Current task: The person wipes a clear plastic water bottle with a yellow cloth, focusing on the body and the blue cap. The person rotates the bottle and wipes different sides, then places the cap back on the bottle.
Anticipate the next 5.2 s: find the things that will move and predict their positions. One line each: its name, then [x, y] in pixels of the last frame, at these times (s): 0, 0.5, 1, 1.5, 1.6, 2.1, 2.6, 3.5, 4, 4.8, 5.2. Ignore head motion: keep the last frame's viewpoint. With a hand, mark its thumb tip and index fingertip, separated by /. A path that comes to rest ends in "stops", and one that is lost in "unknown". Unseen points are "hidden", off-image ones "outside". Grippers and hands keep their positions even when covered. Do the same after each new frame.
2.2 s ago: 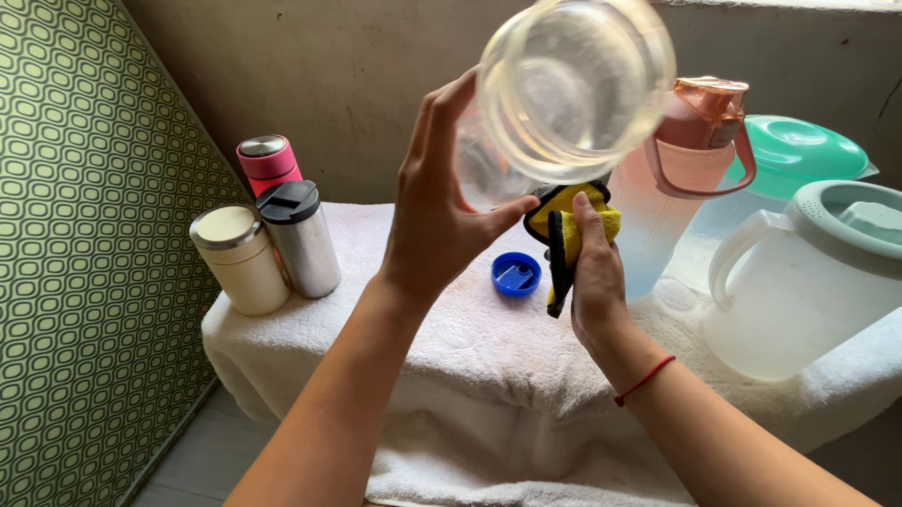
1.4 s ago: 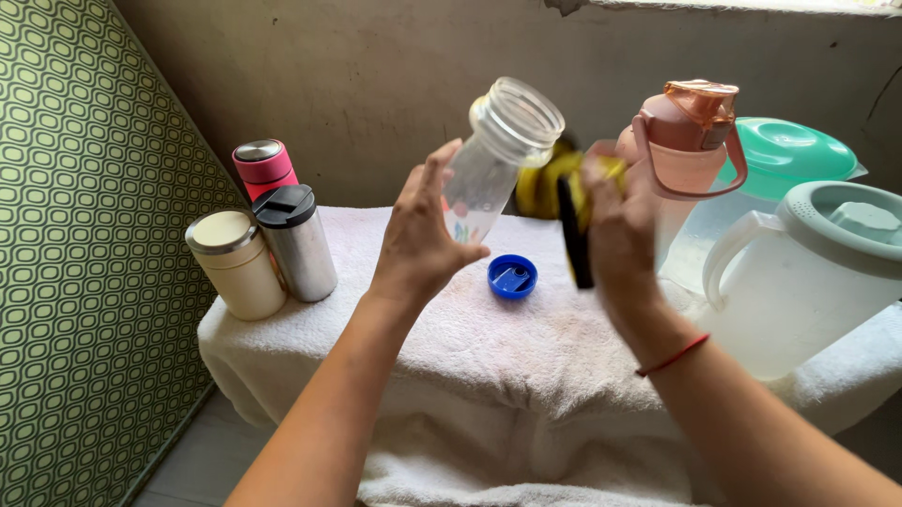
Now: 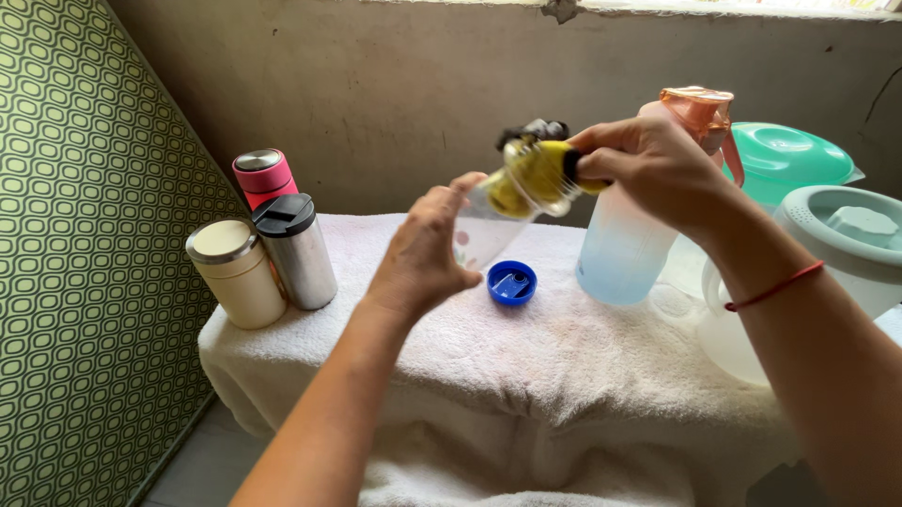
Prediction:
clear plastic Nestea bottle: [493, 218] [492, 219] [495, 213] [517, 206] [505, 234] [518, 204] [492, 226] [495, 220] [483, 249] [501, 174] [473, 230]
yellow cloth with black trim: [536, 172] [502, 209] [488, 216] [488, 257] [477, 286] [484, 254] [447, 261] [441, 225] [430, 253] [443, 161] [419, 236]
left hand: [485, 273]/[489, 174] [477, 279]/[487, 180] [483, 280]/[482, 167] [427, 174]/[422, 149] [407, 170]/[419, 158] [405, 235]/[433, 264] [401, 226]/[455, 229] [322, 225]/[419, 218] [368, 208]/[419, 210] [321, 214]/[402, 223] [353, 211]/[398, 205]
right hand: [586, 169]/[561, 154] [540, 228]/[531, 191] [526, 206]/[547, 132] [524, 159]/[545, 114] [529, 160]/[538, 127] [508, 180]/[509, 171] [532, 175]/[528, 178] [605, 197]/[580, 210] [581, 221]/[560, 214] [565, 221]/[602, 160] [551, 222]/[573, 169]

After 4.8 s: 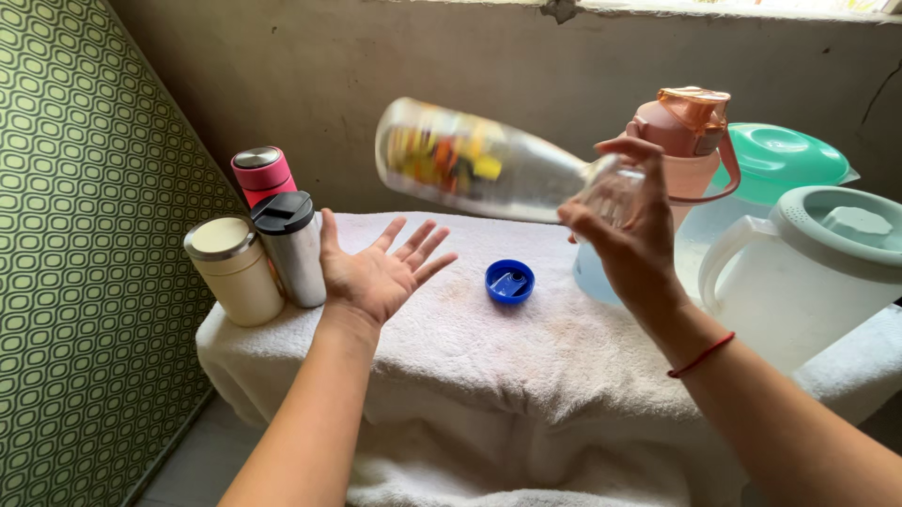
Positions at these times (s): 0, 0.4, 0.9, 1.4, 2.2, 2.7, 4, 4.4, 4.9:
clear plastic Nestea bottle: [500, 169] [472, 225] [475, 232] [485, 214] [486, 221] [486, 197] [494, 208] [481, 223] [473, 210]
yellow cloth with black trim: [443, 155] [418, 231] [429, 229] [429, 222] [435, 225] [444, 193] [446, 209] [439, 224] [431, 206]
left hand: [320, 208]/[401, 218] [352, 205]/[397, 200] [370, 209]/[396, 199] [322, 226]/[406, 193] [346, 200]/[402, 195] [335, 200]/[403, 228] [313, 203]/[420, 176] [359, 183]/[405, 189] [334, 187]/[385, 190]
right hand: [564, 217]/[602, 156] [550, 218]/[573, 165] [550, 232]/[571, 199] [552, 242]/[568, 174] [551, 246]/[563, 188] [549, 255]/[551, 173] [577, 231]/[593, 169] [550, 267]/[560, 181] [579, 204]/[564, 207]

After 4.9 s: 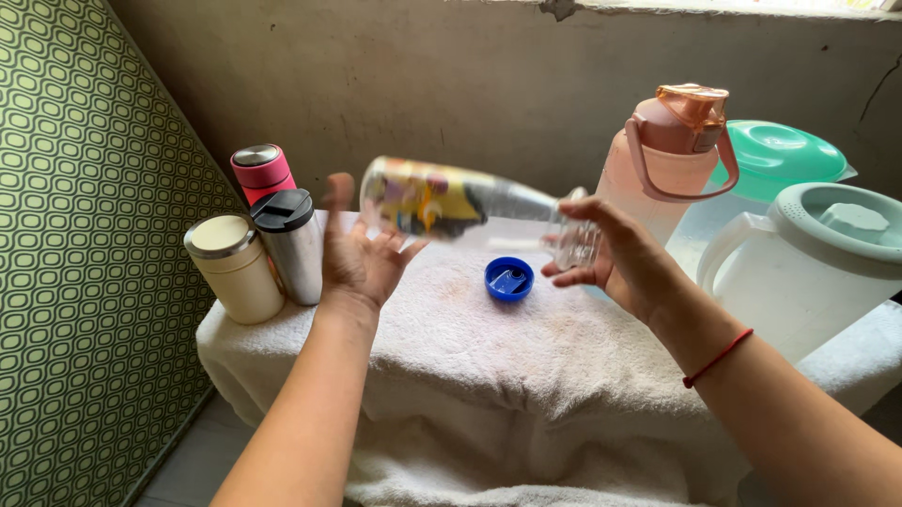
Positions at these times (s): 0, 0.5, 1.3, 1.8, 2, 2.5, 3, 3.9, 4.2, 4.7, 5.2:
clear plastic Nestea bottle: [472, 208] [491, 185] [541, 152] [546, 167] [540, 176] [550, 145] [439, 200] [452, 216] [440, 221] [426, 241] [462, 237]
yellow cloth with black trim: [430, 204] [434, 181] [530, 192] [531, 186] [527, 191] [522, 196] [482, 232] [466, 223] [483, 226] [575, 204] [559, 182]
left hand: [333, 185]/[384, 188] [318, 211]/[397, 209] [420, 211]/[453, 227] [439, 253]/[485, 251] [434, 250]/[477, 247] [431, 263]/[483, 266] [471, 202]/[469, 207] [441, 186]/[465, 203] [425, 191]/[451, 212] [419, 208]/[428, 231] [415, 212]/[461, 233]
right hand: [578, 202]/[563, 205] [584, 208]/[586, 183] [503, 251]/[513, 207] [508, 214]/[503, 225] [503, 211]/[499, 230] [509, 198]/[509, 201] [490, 257]/[510, 214] [514, 250]/[501, 244] [551, 222]/[533, 223] [638, 139]/[614, 140] [626, 108]/[604, 112]

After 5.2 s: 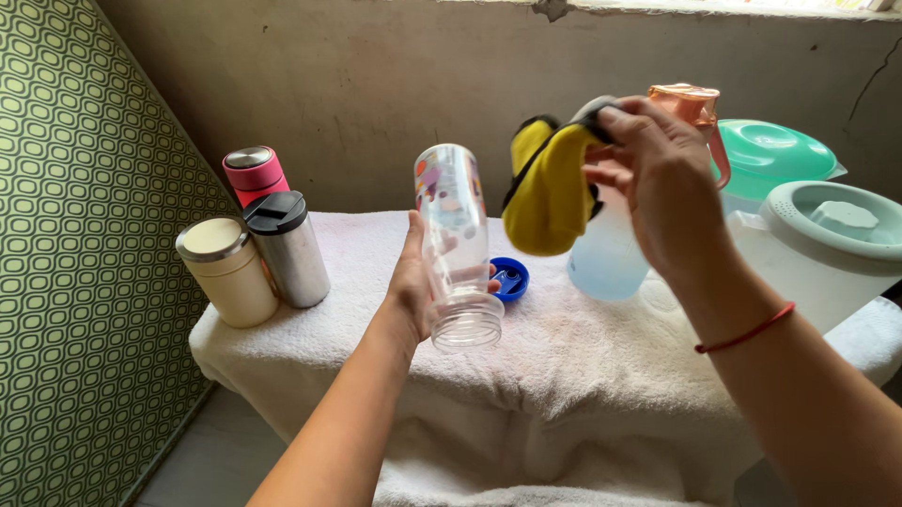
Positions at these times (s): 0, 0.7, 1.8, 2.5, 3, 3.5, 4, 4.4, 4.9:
clear plastic Nestea bottle: [457, 242] [495, 258] [462, 274] [428, 193] [438, 244] [468, 313] [477, 320] [462, 339] [473, 358]
yellow cloth with black trim: [551, 187] [491, 173] [499, 163] [512, 258] [541, 195] [507, 147] [509, 167] [492, 170] [480, 192]
left hand: [410, 217]/[456, 238] [450, 233]/[486, 247] [476, 263]/[464, 248] [466, 209]/[421, 175] [457, 219]/[436, 221] [481, 257]/[510, 267] [534, 296]/[490, 287] [508, 248]/[518, 253] [531, 271]/[512, 280]
right hand: [615, 115]/[594, 119] [502, 179]/[501, 146] [492, 165]/[483, 170] [520, 216]/[494, 231] [551, 171]/[542, 154] [503, 144]/[488, 131] [497, 163]/[496, 157] [487, 171]/[474, 158] [474, 189]/[473, 182]

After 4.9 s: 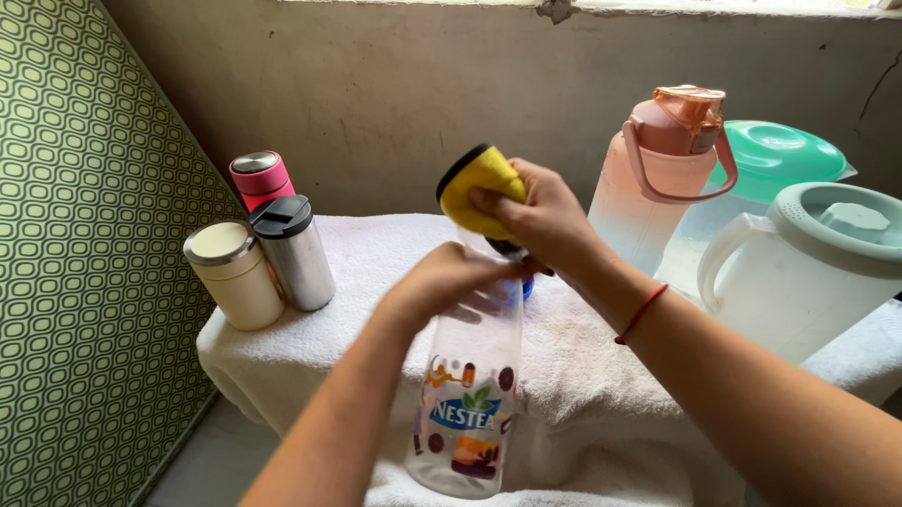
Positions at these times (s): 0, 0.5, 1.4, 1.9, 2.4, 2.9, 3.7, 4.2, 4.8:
clear plastic Nestea bottle: [472, 359] [444, 369] [428, 351] [427, 345] [446, 353] [461, 323] [430, 253] [475, 269] [455, 234]
yellow cloth with black trim: [481, 193] [473, 208] [526, 197] [496, 202] [489, 184] [530, 179] [464, 322] [477, 333] [532, 279]
left hand: [531, 272]/[513, 281] [514, 289]/[493, 288] [484, 271]/[474, 277] [443, 235]/[482, 257] [487, 238]/[506, 255] [475, 203]/[477, 247] [404, 155]/[417, 199] [436, 157]/[463, 187] [424, 174]/[454, 186]
right hand: [474, 189]/[473, 183] [465, 205]/[468, 202] [524, 170]/[530, 149] [506, 190]/[489, 169] [477, 173]/[463, 172] [552, 131]/[523, 143] [455, 352]/[472, 268] [495, 275]/[467, 283] [545, 223]/[518, 233]

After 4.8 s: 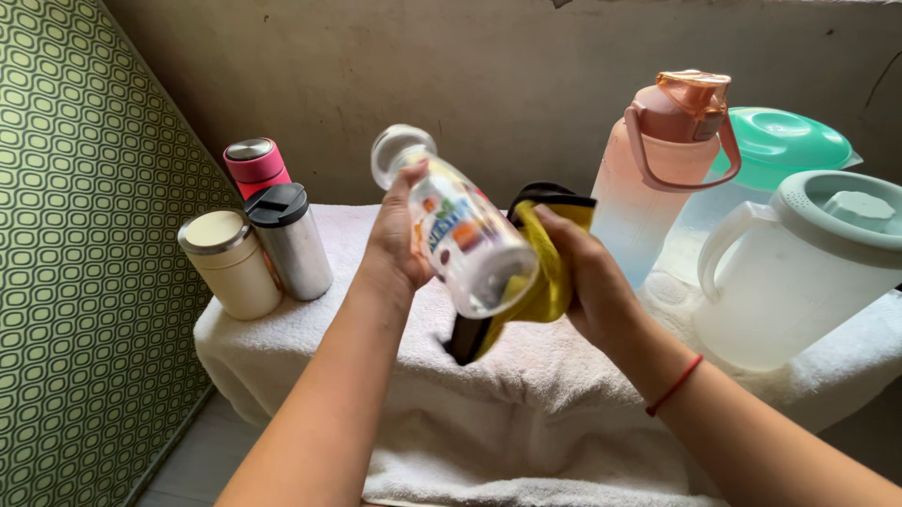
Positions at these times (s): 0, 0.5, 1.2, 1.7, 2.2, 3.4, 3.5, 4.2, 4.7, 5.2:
clear plastic Nestea bottle: [454, 225] [448, 215] [449, 231] [472, 255] [464, 263] [496, 326] [489, 303] [488, 329] [472, 309] [487, 327]
yellow cloth with black trim: [533, 270] [511, 286] [514, 231] [504, 216] [515, 194] [518, 175] [535, 154] [516, 195] [558, 205] [532, 179]
left hand: [422, 164]/[452, 177] [405, 164]/[445, 175] [420, 166]/[451, 181] [435, 180]/[485, 194] [441, 183]/[494, 214] [533, 270]/[512, 265] [502, 231]/[508, 242] [542, 305]/[485, 264] [449, 211]/[486, 250] [477, 218]/[509, 261]
right hand: [545, 213]/[518, 224] [511, 232]/[511, 247] [512, 217]/[489, 210] [497, 210]/[475, 223] [511, 184]/[495, 179] [498, 151]/[508, 162] [517, 123]/[518, 139] [496, 169]/[511, 180] [590, 154]/[573, 156] [522, 164]/[505, 171]

